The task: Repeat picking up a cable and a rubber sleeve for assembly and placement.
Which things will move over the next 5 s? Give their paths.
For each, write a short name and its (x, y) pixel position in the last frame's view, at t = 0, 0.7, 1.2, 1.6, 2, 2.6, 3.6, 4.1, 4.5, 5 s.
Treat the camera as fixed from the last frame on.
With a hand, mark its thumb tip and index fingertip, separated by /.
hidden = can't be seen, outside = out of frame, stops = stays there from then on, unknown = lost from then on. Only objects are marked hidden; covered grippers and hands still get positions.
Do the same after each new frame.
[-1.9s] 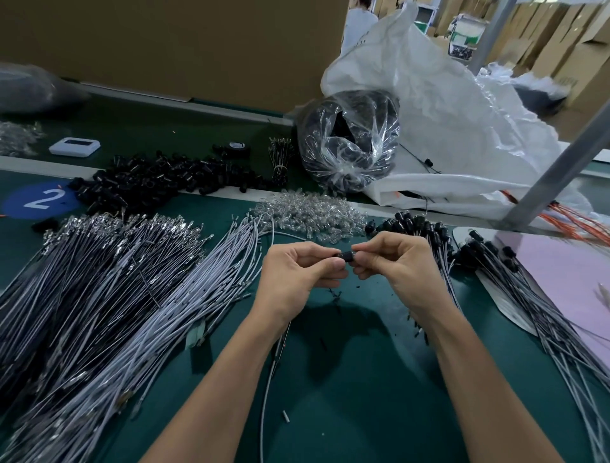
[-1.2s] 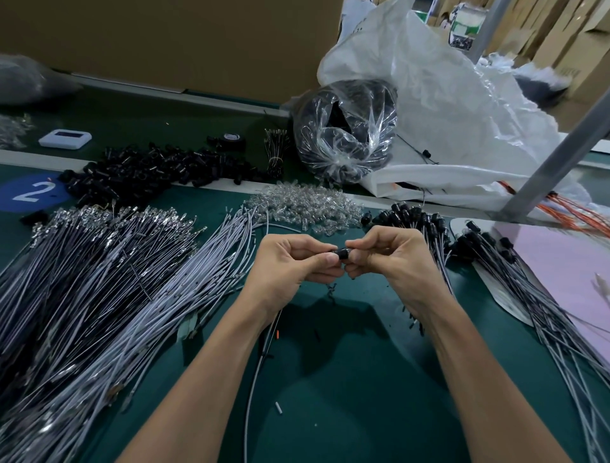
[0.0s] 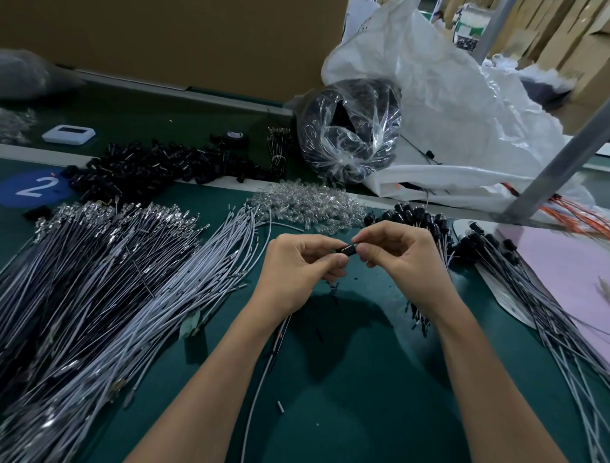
grey cable with black rubber sleeve: (348, 250) (351, 262) (352, 251) (355, 252) (361, 243) outside hidden hidden hidden hidden
long light grey cable: hidden hidden hidden hidden hidden hidden (276, 231) (368, 239) hidden hidden
left hand: (343, 260)/(350, 247) (344, 271)/(351, 259) (346, 260)/(353, 249) (351, 260)/(359, 243) (361, 248)/(361, 229) (293, 199)/(327, 219) (266, 237)/(261, 234) (337, 245)/(342, 249) unknown
right hand: (354, 249)/(353, 242) (354, 267)/(355, 258) (362, 248)/(353, 243) (360, 250)/(367, 253) (362, 235)/(355, 232) outside/(602, 180) (336, 242)/(328, 241) (423, 210)/(410, 206) unknown

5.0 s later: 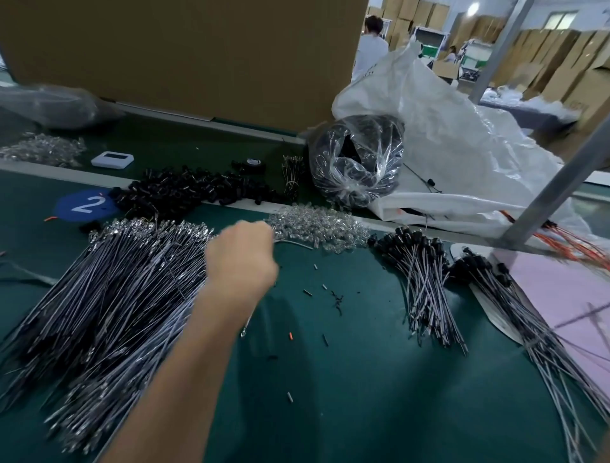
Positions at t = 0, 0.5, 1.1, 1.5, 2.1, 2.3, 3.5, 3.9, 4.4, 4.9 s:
long light grey cable: hidden hidden hidden hidden (395, 267) (393, 260) (357, 277) (358, 274) stops
short dark grey cable: hidden hidden hidden hidden (399, 284) (394, 264) (356, 276) (356, 274) stops

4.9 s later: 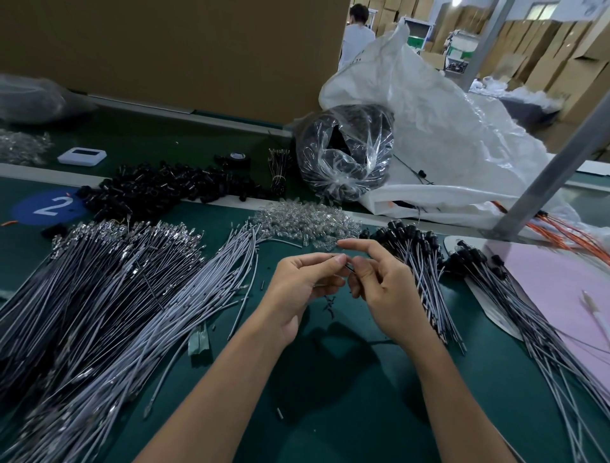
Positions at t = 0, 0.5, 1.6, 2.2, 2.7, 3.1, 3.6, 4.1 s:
long light grey cable: (350, 267) (339, 258) (347, 256) (344, 259) (426, 358) (421, 351) (426, 356) (340, 253)
short dark grey cable: (348, 267) (338, 258) (342, 258) (340, 259) (330, 263) (329, 261) (331, 258) (332, 257)
black rubber sleeve: hidden hidden hidden hidden hidden (235, 169) (252, 185) (298, 234)
left hand: (346, 261)/(353, 262) (329, 245)/(334, 246) (313, 243)/(313, 236) (295, 240)/(302, 232) (246, 206)/(249, 199) (237, 196)/(237, 183) (258, 193)/(264, 184) (294, 226)/(294, 224)
right hand: (353, 256)/(338, 244) (344, 263)/(342, 269) (348, 266)/(349, 269) (348, 270)/(350, 269) (337, 273)/(339, 271) (337, 271)/(337, 272) (338, 268)/(339, 267) (339, 263)/(345, 262)

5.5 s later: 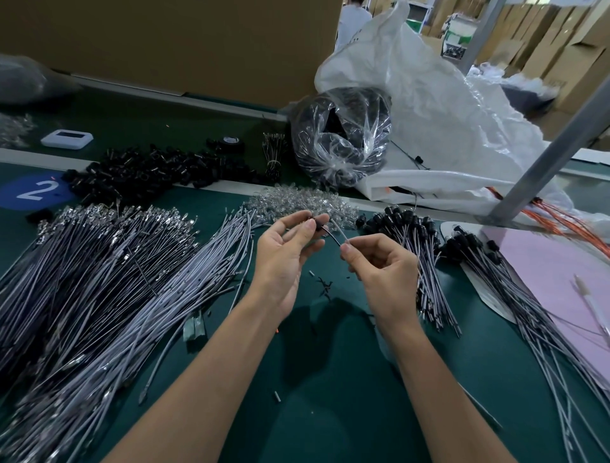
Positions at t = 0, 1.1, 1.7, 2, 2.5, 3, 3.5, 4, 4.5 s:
long light grey cable: (343, 236) (450, 365) (449, 365) (449, 364) (451, 365) (451, 364) (470, 398) (470, 395) (340, 240)
short dark grey cable: (334, 238) (346, 243) (340, 237) (341, 239) (345, 242) (343, 244) (331, 235) (342, 248) (338, 242)
black rubber sleeve: (316, 224) (341, 235) (327, 228) (331, 234) (340, 238) (341, 241) (342, 243) (329, 235) (317, 229)
left hand: (312, 223)/(311, 213) (345, 236)/(334, 227) (328, 231)/(326, 220) (327, 236)/(323, 218) (336, 238)/(328, 217) (341, 243)/(340, 229) (339, 239)/(338, 233) (326, 234)/(324, 225) (313, 227)/(309, 219)

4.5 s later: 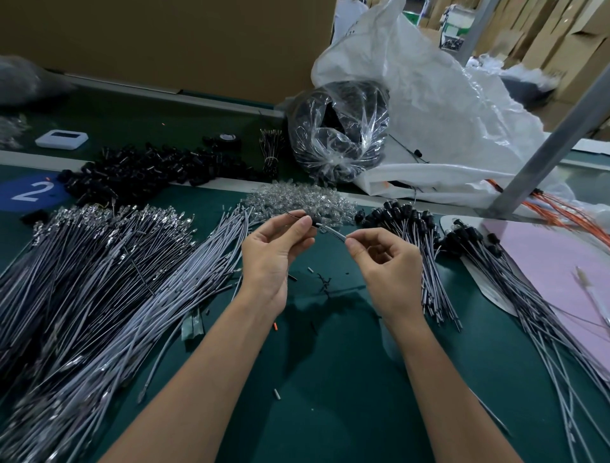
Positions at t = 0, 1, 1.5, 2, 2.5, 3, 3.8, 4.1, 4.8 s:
long light grey cable: (337, 235) (339, 234) (342, 233) (342, 231) (344, 233) (348, 238) (330, 236) (307, 223) (317, 203)
short dark grey cable: (335, 237) (314, 220) (318, 221) (318, 221) (319, 224) (328, 229) (328, 236) (302, 226) (283, 202)
black rubber sleeve: (315, 224) (323, 225) (328, 227) (330, 226) (334, 229) (342, 235) (339, 244) (334, 247) (377, 217)
left hand: (310, 222)/(306, 215) (320, 225)/(314, 216) (324, 227)/(320, 219) (327, 229)/(320, 221) (329, 230)/(323, 222) (338, 238)/(332, 226) (336, 233)/(334, 230) (259, 192)/(264, 192) (194, 186)/(197, 188)
right hand: (346, 240)/(346, 241) (346, 236)/(345, 239) (349, 233)/(347, 237) (350, 232)/(345, 239) (347, 238)/(349, 235) (351, 235)/(350, 241) (332, 250)/(337, 238) (331, 254)/(337, 247) (377, 227)/(383, 219)

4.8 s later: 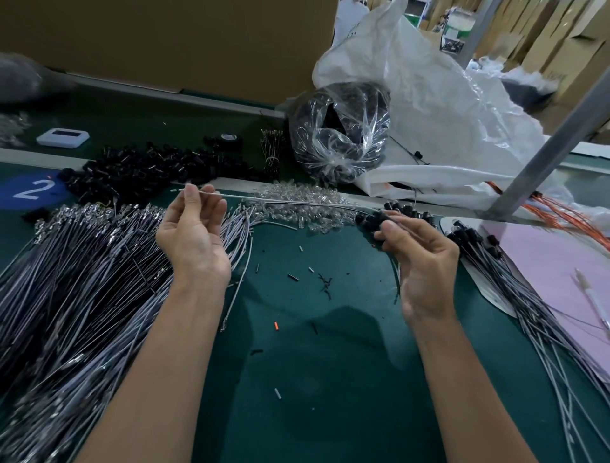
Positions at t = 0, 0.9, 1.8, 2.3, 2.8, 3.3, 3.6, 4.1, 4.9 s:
long light grey cable: (319, 204) (361, 345) (358, 345) (360, 344) (358, 346) (361, 347) (365, 348) (365, 345) (361, 349)
short dark grey cable: (286, 202) (358, 299) (339, 271) stops
black rubber sleeve: (379, 219) (339, 249) (331, 240) stops
left hand: (197, 186)/(200, 188) (343, 244)/(346, 234) (322, 214)/(327, 206) (319, 216)/(319, 213) (323, 219)/(321, 216) (329, 224)/(330, 216) (324, 224)/(326, 219) (328, 227)/(332, 225) (332, 225)/(332, 222)
right hand: (379, 228)/(385, 220) (335, 246)/(339, 232) (326, 255)/(323, 262) (324, 256)/(322, 260) (326, 254)/(322, 258) (328, 256)/(326, 259) (330, 257)/(326, 259) (329, 254)/(325, 255) (332, 248)/(322, 256)

